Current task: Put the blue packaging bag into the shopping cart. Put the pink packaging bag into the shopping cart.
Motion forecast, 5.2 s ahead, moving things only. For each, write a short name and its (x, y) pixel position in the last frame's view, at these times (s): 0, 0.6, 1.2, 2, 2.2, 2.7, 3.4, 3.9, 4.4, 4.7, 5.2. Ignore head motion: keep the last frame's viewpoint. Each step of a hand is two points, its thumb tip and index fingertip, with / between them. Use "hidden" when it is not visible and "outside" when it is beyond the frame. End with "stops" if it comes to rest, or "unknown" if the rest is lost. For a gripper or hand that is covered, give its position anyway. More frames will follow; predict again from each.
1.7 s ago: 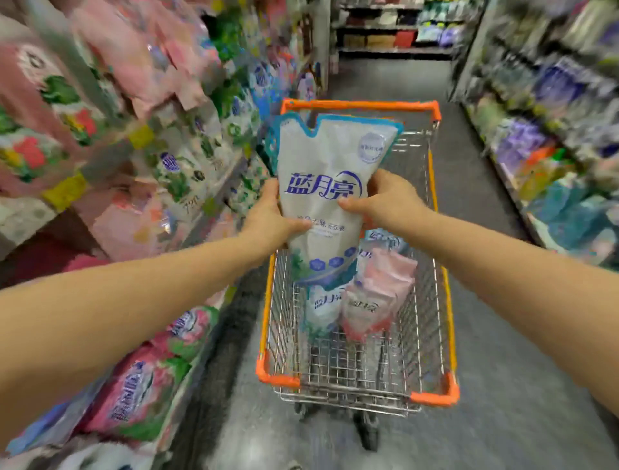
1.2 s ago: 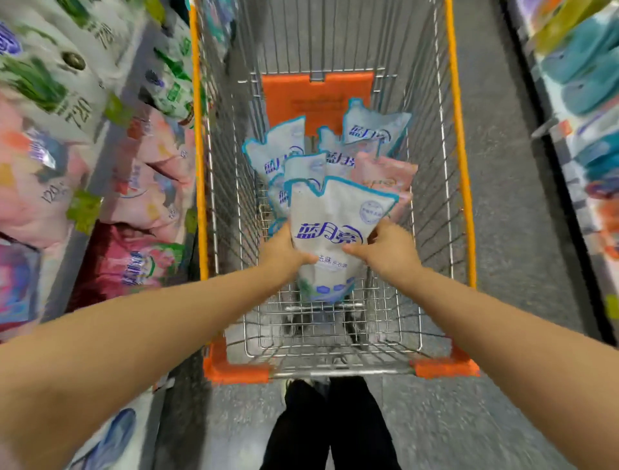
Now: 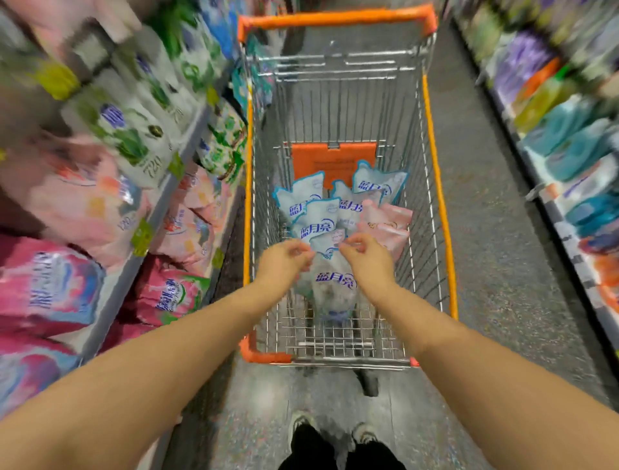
pink detergent pouch: hidden hidden hidden hidden hidden hidden hidden hidden hidden (262, 249) (349, 254)
pink detergent pouch: hidden hidden hidden hidden hidden hidden hidden hidden (226, 298) (402, 249) (400, 267)

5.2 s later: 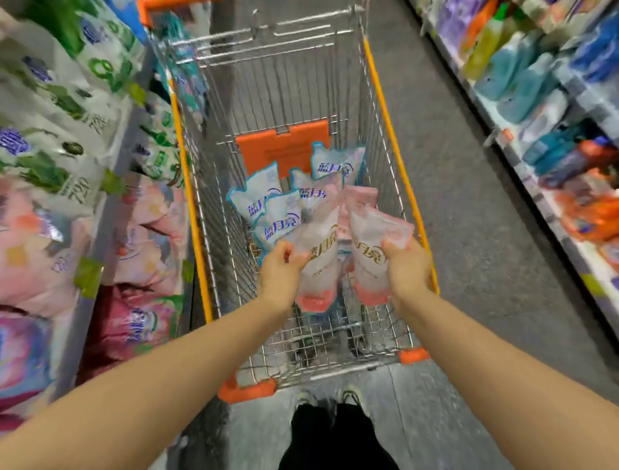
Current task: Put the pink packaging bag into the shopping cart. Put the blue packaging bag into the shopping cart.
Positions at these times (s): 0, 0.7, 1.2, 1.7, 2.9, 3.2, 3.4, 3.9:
pink detergent pouch: (317, 260) (315, 310) (322, 314) (363, 321) (326, 334) stops
pink detergent pouch: (375, 254) (366, 282) (364, 283) (370, 277) (371, 285) stops
left hand: (307, 255)/(300, 258) (299, 307)/(294, 311) (310, 309)/(308, 314) (363, 325)/(354, 301) (146, 241)/(192, 287) unknown
right hand: (380, 239)/(378, 235) (375, 279)/(373, 284) (364, 299)/(377, 280) (370, 298)/(390, 275) (170, 240)/(166, 241) unknown

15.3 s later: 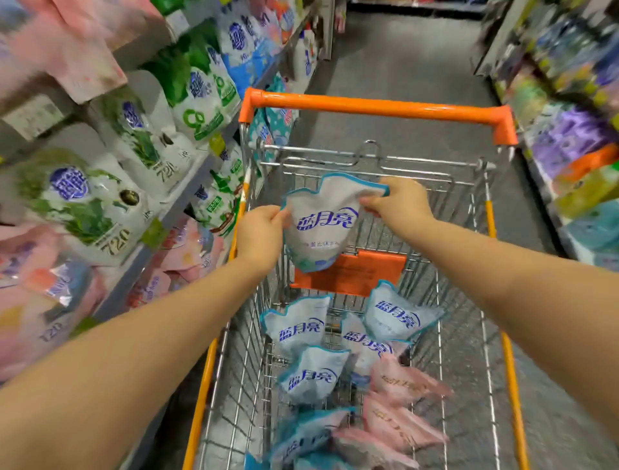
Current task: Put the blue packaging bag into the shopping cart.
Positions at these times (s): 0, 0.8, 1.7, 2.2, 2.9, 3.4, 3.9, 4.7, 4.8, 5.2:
blue and white detergent pouch: (324, 223) (302, 294) (291, 288) stops
left hand: (283, 207)/(285, 232) (272, 285)/(281, 293) (300, 286)/(314, 275) unknown
right hand: (360, 198)/(368, 202) (326, 281)/(331, 292) (347, 290)/(337, 279) unknown

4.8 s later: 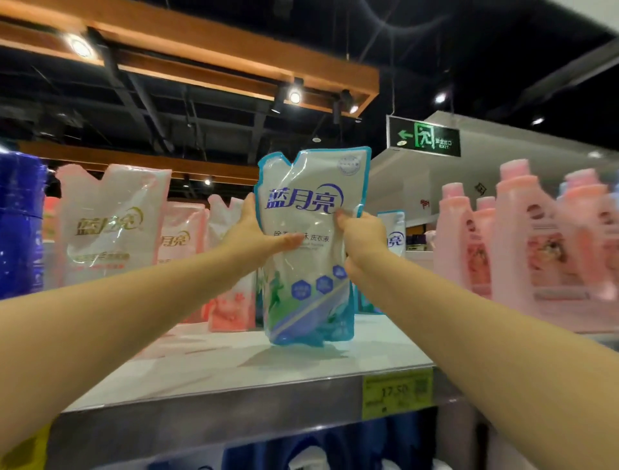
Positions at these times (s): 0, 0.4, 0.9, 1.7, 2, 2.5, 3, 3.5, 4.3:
blue and white detergent pouch: (309, 247) (506, 202) outside hidden hidden hidden hidden hidden hidden
left hand: (307, 235)/(274, 195) (494, 188)/(434, 127) outside unknown
right hand: (332, 211)/(330, 212) (530, 160)/(528, 157) outside unknown

